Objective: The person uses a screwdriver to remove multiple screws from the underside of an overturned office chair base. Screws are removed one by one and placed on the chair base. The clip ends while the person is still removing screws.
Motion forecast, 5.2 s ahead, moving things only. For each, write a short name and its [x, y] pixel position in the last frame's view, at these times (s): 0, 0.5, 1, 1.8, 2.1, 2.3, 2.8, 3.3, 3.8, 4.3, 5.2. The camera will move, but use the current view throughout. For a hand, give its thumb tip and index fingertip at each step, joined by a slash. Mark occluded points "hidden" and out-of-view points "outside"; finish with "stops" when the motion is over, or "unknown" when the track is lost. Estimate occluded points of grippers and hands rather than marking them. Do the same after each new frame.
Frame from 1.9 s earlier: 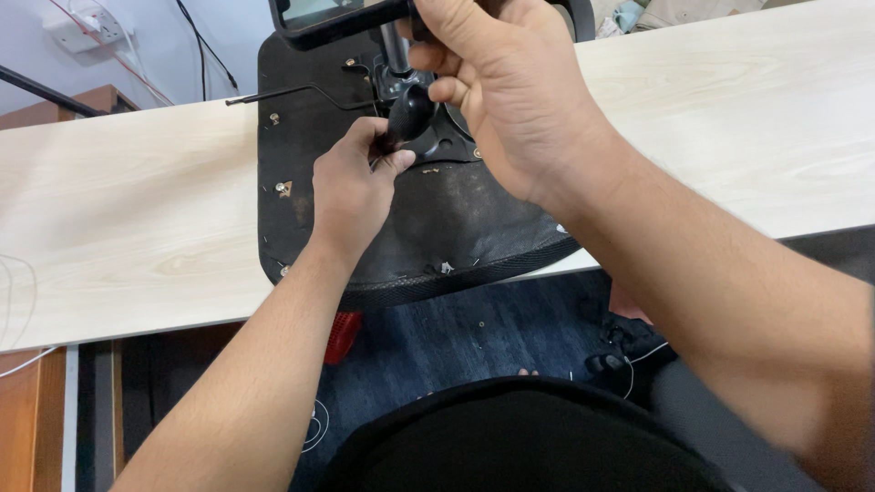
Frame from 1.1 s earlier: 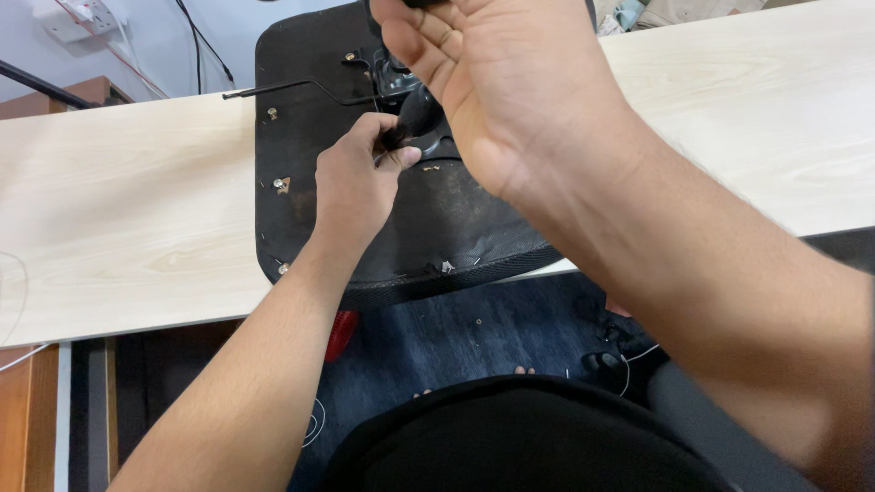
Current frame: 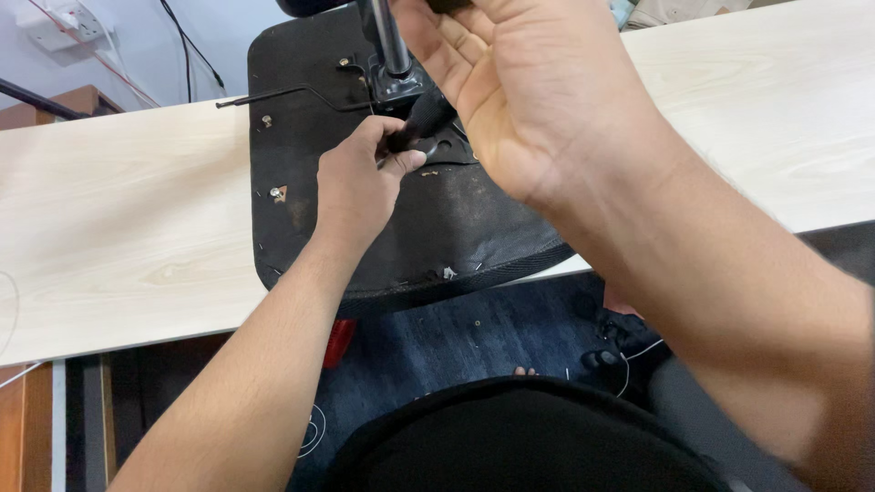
black-handled screwdriver: [421, 123] [423, 130] [393, 117] [418, 108] [418, 105] [412, 114] [392, 103] [380, 102] [380, 101] [390, 103] [399, 104]
left hand: [420, 156]/[406, 136] [422, 161]/[406, 136] [396, 159]/[378, 136] [367, 191]/[362, 153] [363, 194]/[360, 157] [360, 192]/[360, 158] [360, 191]/[364, 167] [358, 193]/[364, 168] [366, 194]/[365, 168] [363, 194]/[364, 170] [363, 185]/[360, 171]
right hand: outside [452, 107]/[459, 24] [397, 83]/[394, 64] [437, 71]/[447, 48] [436, 66]/[457, 47] [423, 86]/[440, 54] [388, 60]/[415, 36] [367, 38]/[394, 38] [385, 29]/[396, 31] [421, 36]/[416, 41] [418, 37]/[426, 25]

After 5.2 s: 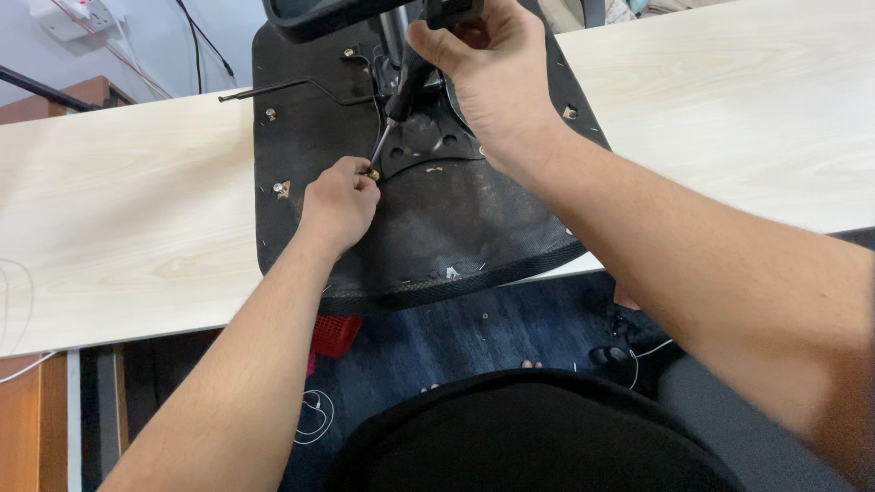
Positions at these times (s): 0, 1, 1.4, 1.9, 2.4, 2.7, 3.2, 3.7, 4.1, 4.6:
black-handled screwdriver: [401, 102] [468, 125] [459, 155] [453, 170] [449, 176] stops
left hand: [366, 183]/[363, 169] [376, 175]/[359, 182] [375, 178]/[381, 169] [381, 172]/[373, 174] [381, 174]/[373, 174] [379, 175]/[375, 174] [380, 178]/[377, 172] [383, 173]/[379, 169] [383, 166]/[364, 180] [382, 165]/[367, 178]
right hand: [419, 33]/[428, 21] [529, 49]/[532, 31] [518, 97]/[513, 101] [501, 117]/[501, 133] [497, 126]/[497, 141] stops

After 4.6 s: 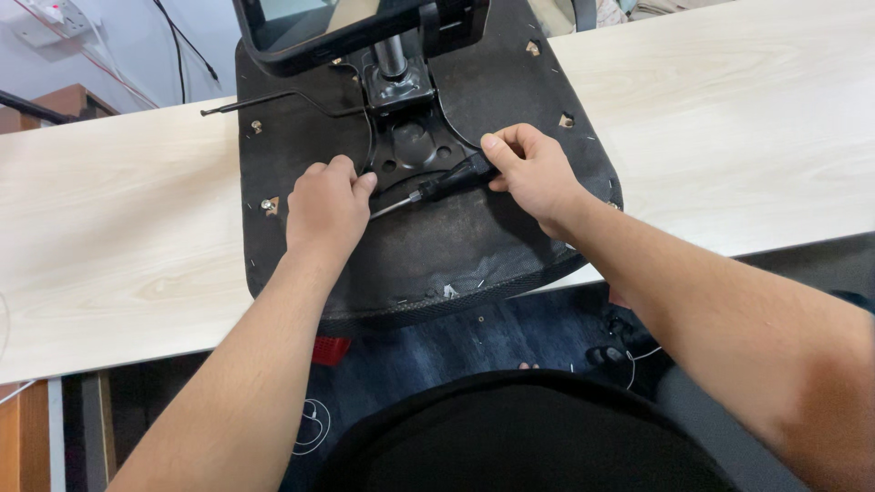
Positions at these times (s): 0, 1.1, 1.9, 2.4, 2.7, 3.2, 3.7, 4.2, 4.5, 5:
left hand: [369, 177]/[353, 190] [369, 185]/[350, 191] [370, 185]/[372, 176] [374, 193]/[364, 170] [379, 179]/[347, 179] [367, 181]/[354, 179] [368, 168]/[343, 200] [365, 174]/[351, 182] [367, 171]/[342, 187] [374, 180]/[355, 194]

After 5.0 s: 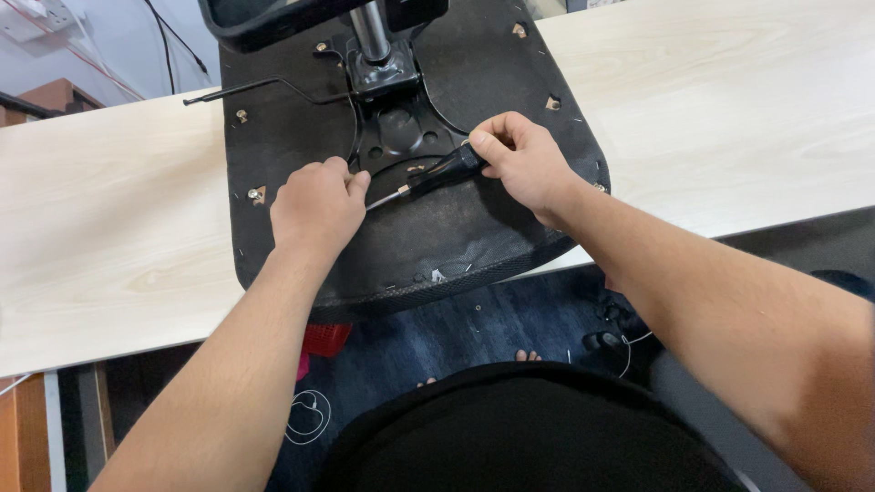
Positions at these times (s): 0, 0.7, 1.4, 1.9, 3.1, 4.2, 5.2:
black-handled screwdriver: [424, 182] [445, 181] [462, 158] [410, 164] [446, 173] [542, 73] [509, 81]
brass screw with washer: hidden [331, 176] [334, 172] [351, 176] hidden [345, 197] [345, 197]
left hand: [364, 173]/[346, 187] [326, 180]/[317, 185] [327, 173]/[344, 180] [341, 171]/[341, 179] [384, 189]/[335, 130] [462, 162]/[455, 113] [468, 174]/[455, 115]
right hand: [473, 135]/[473, 141] [511, 128]/[506, 129] [530, 145]/[517, 151] [478, 154]/[464, 191] [528, 140]/[504, 176] [581, 18]/[603, 2] [502, 49]/outside

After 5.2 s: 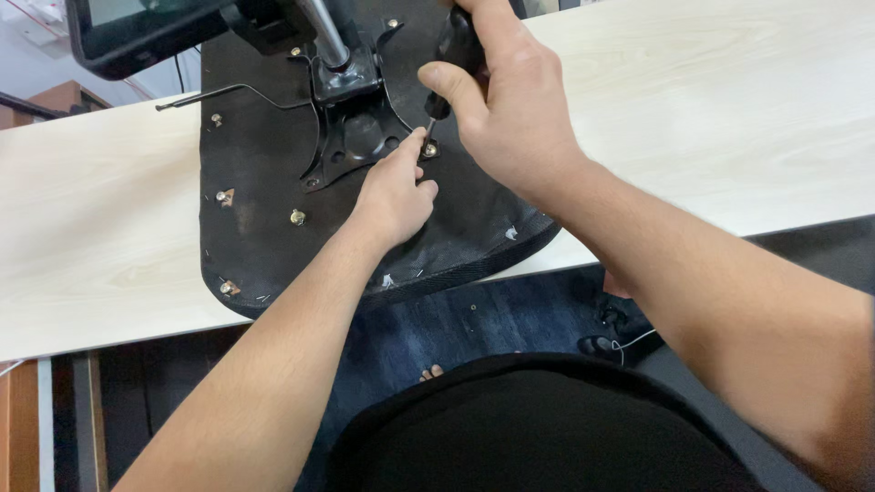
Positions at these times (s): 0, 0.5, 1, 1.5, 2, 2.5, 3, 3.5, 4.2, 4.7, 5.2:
black-handled screwdriver: [440, 100] [440, 94] [425, 85] [434, 82] [431, 91] [440, 93] [441, 95] [445, 101] [417, 106] [396, 110] [396, 84]
left hand: [430, 189]/[417, 128] [429, 190]/[423, 132] [431, 190]/[423, 133] [433, 189]/[424, 135] [433, 192]/[423, 134] [442, 122]/[434, 105] [443, 124]/[439, 119] [442, 131]/[437, 127] [435, 144]/[427, 118] [442, 132]/[439, 126] [439, 129]/[431, 129]
right hand: [430, 68]/outside [436, 61]/[445, 21] [403, 46]/[427, 39] [417, 38]/[445, 19] [408, 48]/[426, 34] [446, 71]/[430, 44] [453, 95]/[447, 67] [451, 66]/[456, 43] [396, 142]/[386, 120] [377, 125]/[392, 88] [393, 109]/[402, 65]

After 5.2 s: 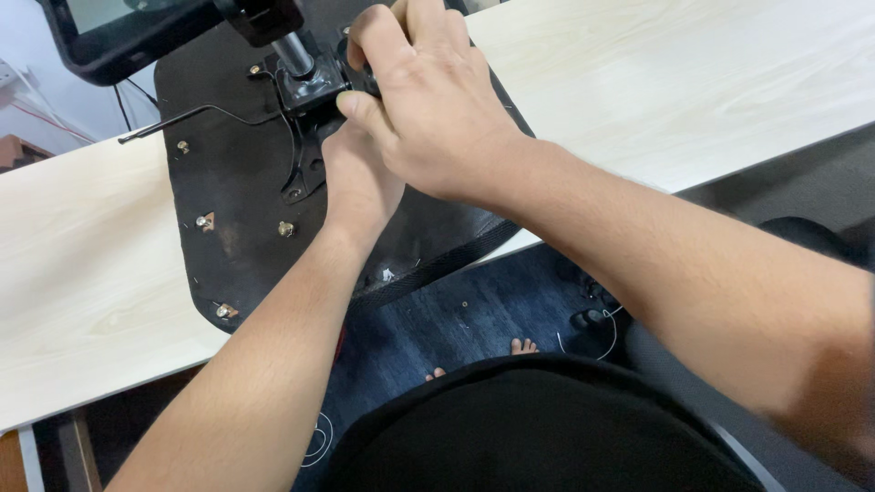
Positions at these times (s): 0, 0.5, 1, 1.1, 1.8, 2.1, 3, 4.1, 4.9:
black-handled screwdriver: [364, 82] [357, 53] [370, 85] [369, 80] [373, 93] [376, 95] [370, 96] [378, 85] [361, 63]
brass screw with washer: hidden hidden [407, 146] [405, 148] [406, 146] [408, 145] [406, 148] [406, 148] [389, 166]
left hand: [411, 123]/[403, 125] [404, 109]/[387, 92] [405, 106]/[380, 98] [398, 106]/[383, 95] [403, 102]/[382, 83] [396, 108]/[374, 90] [402, 106]/[378, 87] [405, 108]/[380, 95] [386, 121]/[373, 102]
right hand: [365, 105]/[370, 60] [352, 67]/[337, 25] [363, 51]/[342, 9] [372, 46]/[356, 16] [360, 46]/[343, 22] [357, 59]/[355, 25] [345, 55]/[335, 17] [374, 35]/outside [338, 70]/[318, 13]

